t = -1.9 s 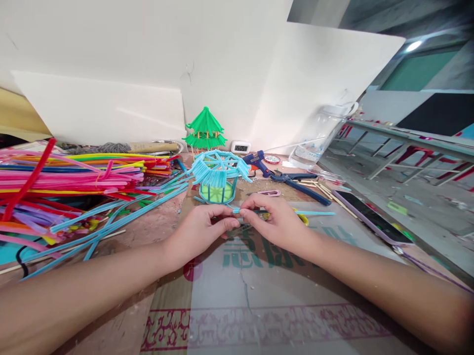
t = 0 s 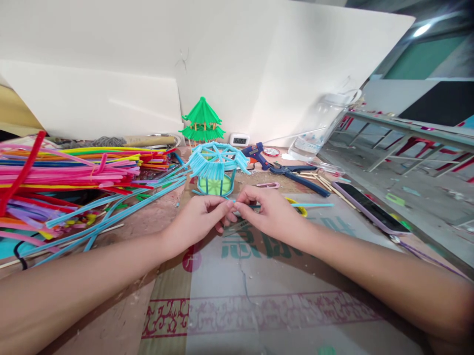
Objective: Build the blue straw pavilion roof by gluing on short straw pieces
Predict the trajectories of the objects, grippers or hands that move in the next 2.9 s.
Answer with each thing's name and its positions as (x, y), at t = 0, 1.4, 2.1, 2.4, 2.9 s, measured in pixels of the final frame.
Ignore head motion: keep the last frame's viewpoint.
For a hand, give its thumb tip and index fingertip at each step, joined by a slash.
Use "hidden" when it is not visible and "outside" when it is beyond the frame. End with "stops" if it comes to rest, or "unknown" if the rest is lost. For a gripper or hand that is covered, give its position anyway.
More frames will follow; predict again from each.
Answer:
light blue pipe cleaner (straw piece): (233, 202) (239, 204) (239, 204) (239, 203) (243, 194)
right hand: (237, 206)/(238, 211) (252, 211)/(249, 209) (251, 211)/(250, 209) (250, 210)/(249, 208) (256, 199)/(255, 200)

